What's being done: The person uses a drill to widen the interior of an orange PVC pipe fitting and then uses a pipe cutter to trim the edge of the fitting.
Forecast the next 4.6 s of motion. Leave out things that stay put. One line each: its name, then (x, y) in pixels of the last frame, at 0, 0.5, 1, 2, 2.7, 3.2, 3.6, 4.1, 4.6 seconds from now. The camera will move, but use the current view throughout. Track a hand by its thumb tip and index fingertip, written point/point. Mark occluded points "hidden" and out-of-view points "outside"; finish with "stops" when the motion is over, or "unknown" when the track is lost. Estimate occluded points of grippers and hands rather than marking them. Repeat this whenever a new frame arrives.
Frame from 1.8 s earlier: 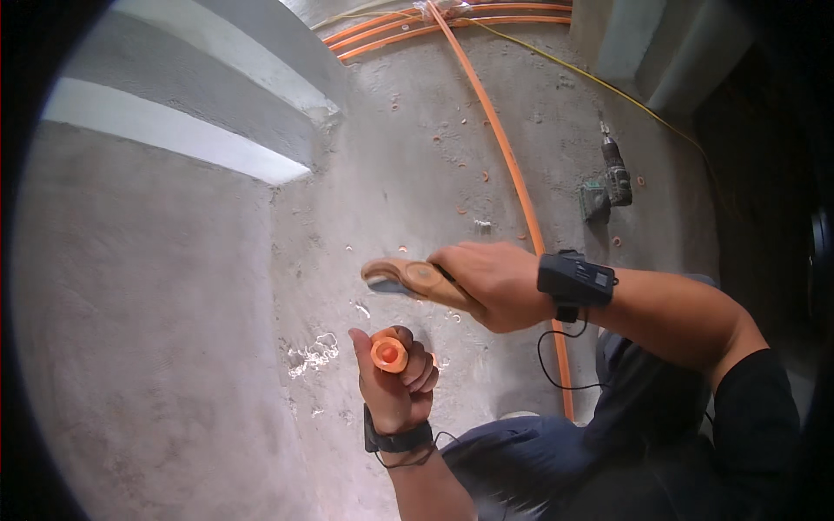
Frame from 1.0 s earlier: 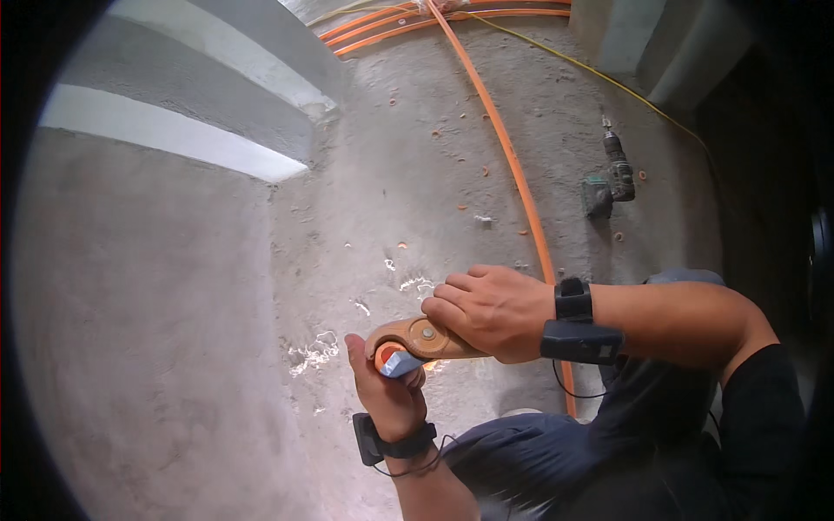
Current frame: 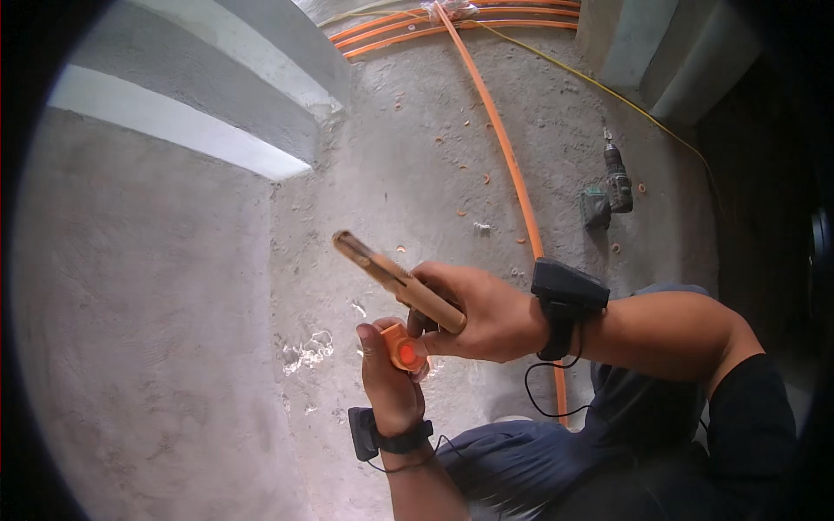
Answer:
tan pipe cutter: (401, 283) (439, 237) (419, 267) (423, 316) (416, 336) (417, 334) (417, 340) (411, 322) (416, 340)
orange PVC elbow fitting: (403, 348) (390, 331) (364, 322) (375, 320) (370, 335) (373, 341) (372, 341) (376, 352) (371, 351)
left hand: (353, 323)/(404, 323) (359, 331)/(371, 295) (343, 326)/(351, 291) (395, 326)/(359, 297) (329, 348)/(350, 320) (334, 344)/(358, 330) (336, 345)/(355, 333) (354, 344)/(372, 335) (337, 353)/(351, 340)
right hand: (418, 345)/(407, 300) (431, 299)/(416, 252) (461, 310)/(418, 255) (465, 347)/(433, 280) (460, 351)/(439, 318) (453, 358)/(426, 306) (462, 359)/(433, 324) (451, 340)/(434, 312) (455, 360)/(428, 318)

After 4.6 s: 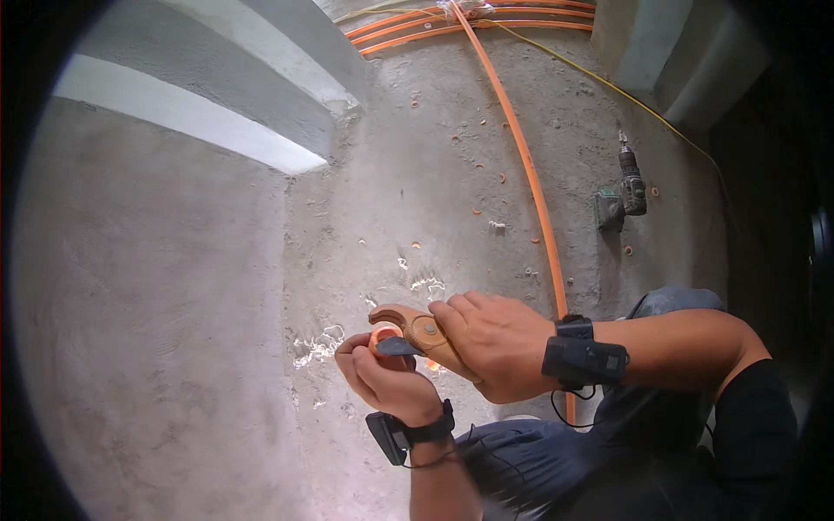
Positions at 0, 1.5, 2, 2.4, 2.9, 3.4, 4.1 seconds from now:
tan pipe cutter: (433, 335) (432, 334) (437, 289) (437, 324) (463, 248) (480, 244) (431, 277)
orange PVC elbow fitting: (387, 345) (390, 353) (392, 352) (395, 342) (359, 340) (376, 345) (400, 351)
orange PVC elbow fitting: (433, 365) (433, 365) (433, 365) (433, 365) (433, 365) (433, 365) (411, 331)
left hand: (353, 346)/(367, 333) (366, 336)/(385, 321) (379, 333)/(396, 328) (372, 329)/(392, 323) (342, 320)/(364, 323) (436, 369)/(422, 368) (439, 334)/(411, 315)
right hand: (471, 356)/(445, 313) (470, 337)/(460, 318) (484, 323)/(461, 293) (479, 328)/(449, 294) (480, 288)/(472, 269) (486, 281)/(482, 266) (424, 319)/(423, 292)

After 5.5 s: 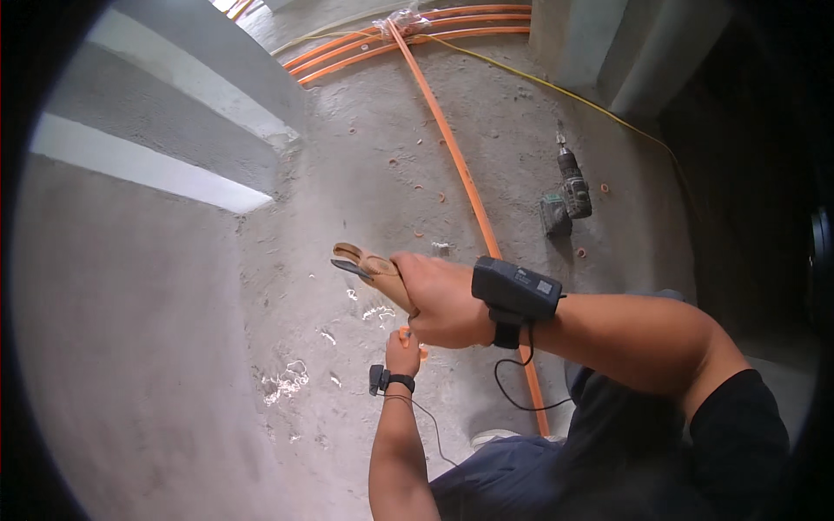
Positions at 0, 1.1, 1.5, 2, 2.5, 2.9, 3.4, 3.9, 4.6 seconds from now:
tan pipe cutter: (386, 277) (365, 388) (364, 387) (368, 374) (376, 368) (369, 337) (369, 324) (368, 369) (368, 368)
orange PVC elbow fitting: (404, 339) (322, 399) (323, 393) (329, 384) (343, 381) (352, 384) (311, 374) (328, 372) (333, 378)
left hand: (414, 330)/(404, 327) (277, 412)/(302, 386) (281, 399)/(309, 386) (292, 383)/(319, 376) (327, 371)/(341, 362) (325, 367)/(352, 370) (289, 378)/(307, 359) (288, 375)/(315, 353) (296, 373)/(322, 366)
right hand: (414, 311)/(397, 267) (406, 395)/(359, 352) (397, 385)/(369, 363) (404, 375)/(374, 350) (409, 361)/(389, 342) (412, 354)/(381, 326) (411, 361)/(382, 325) (410, 380)/(373, 345) (393, 367)/(385, 346)

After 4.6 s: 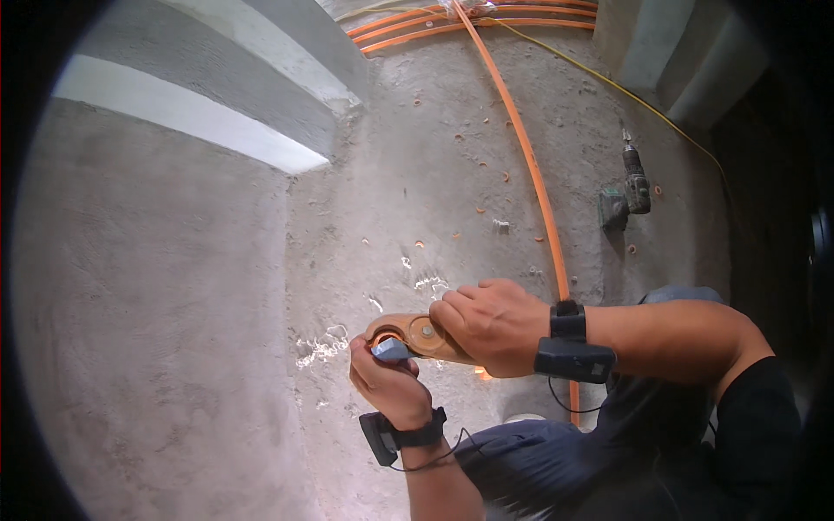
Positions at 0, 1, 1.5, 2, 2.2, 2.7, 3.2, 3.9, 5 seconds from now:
tan pipe cutter: (429, 336) (420, 349) (427, 338) (429, 329) (429, 340) (432, 339) (433, 327) (429, 275) (446, 246)
orange PVC elbow fitting: (387, 345) (374, 355) (384, 341) (391, 351) (388, 343) (392, 345) (402, 357) (412, 344) (383, 340)
left hand: (350, 338)/(378, 332) (335, 353)/(356, 334) (348, 335)/(374, 325) (369, 329)/(391, 321) (363, 329)/(385, 322) (358, 334)/(385, 322) (385, 323)/(411, 332) (402, 311)/(434, 306) (379, 320)/(400, 329)
right hand: (453, 337)/(449, 315) (465, 371)/(439, 339) (462, 346)/(441, 320) (464, 334)/(453, 310) (462, 350)/(438, 309) (467, 343)/(453, 323) (462, 323)/(453, 305) (425, 330)/(425, 290) (438, 282)/(443, 259)

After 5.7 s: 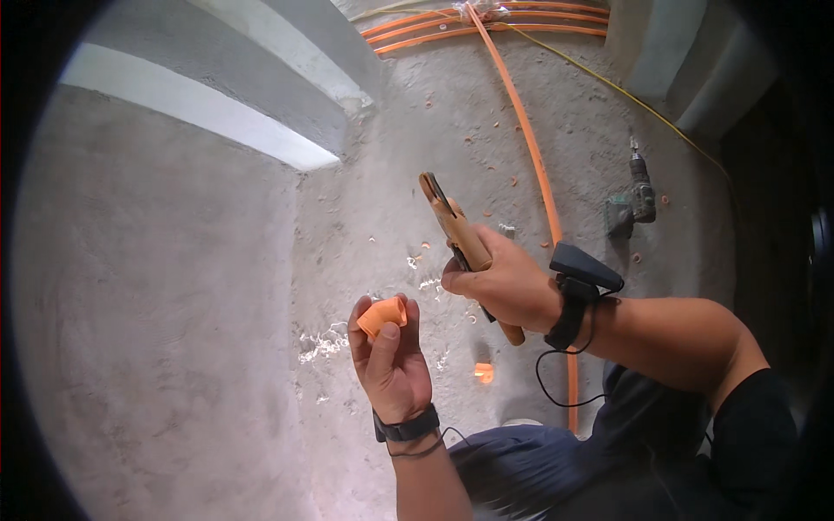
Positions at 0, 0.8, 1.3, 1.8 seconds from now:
tan pipe cutter: (465, 244) (469, 241) (463, 298) (509, 324)
orange PVC elbow fitting: (382, 317) (363, 329) hidden hidden
left hand: (385, 322)/(372, 298) (380, 325)/(372, 313) (457, 377)/(442, 366) (458, 373)/(449, 364)
right hand: (448, 275)/(455, 255) (449, 269)/(455, 249) (437, 331)/(460, 312) (499, 356)/(503, 331)

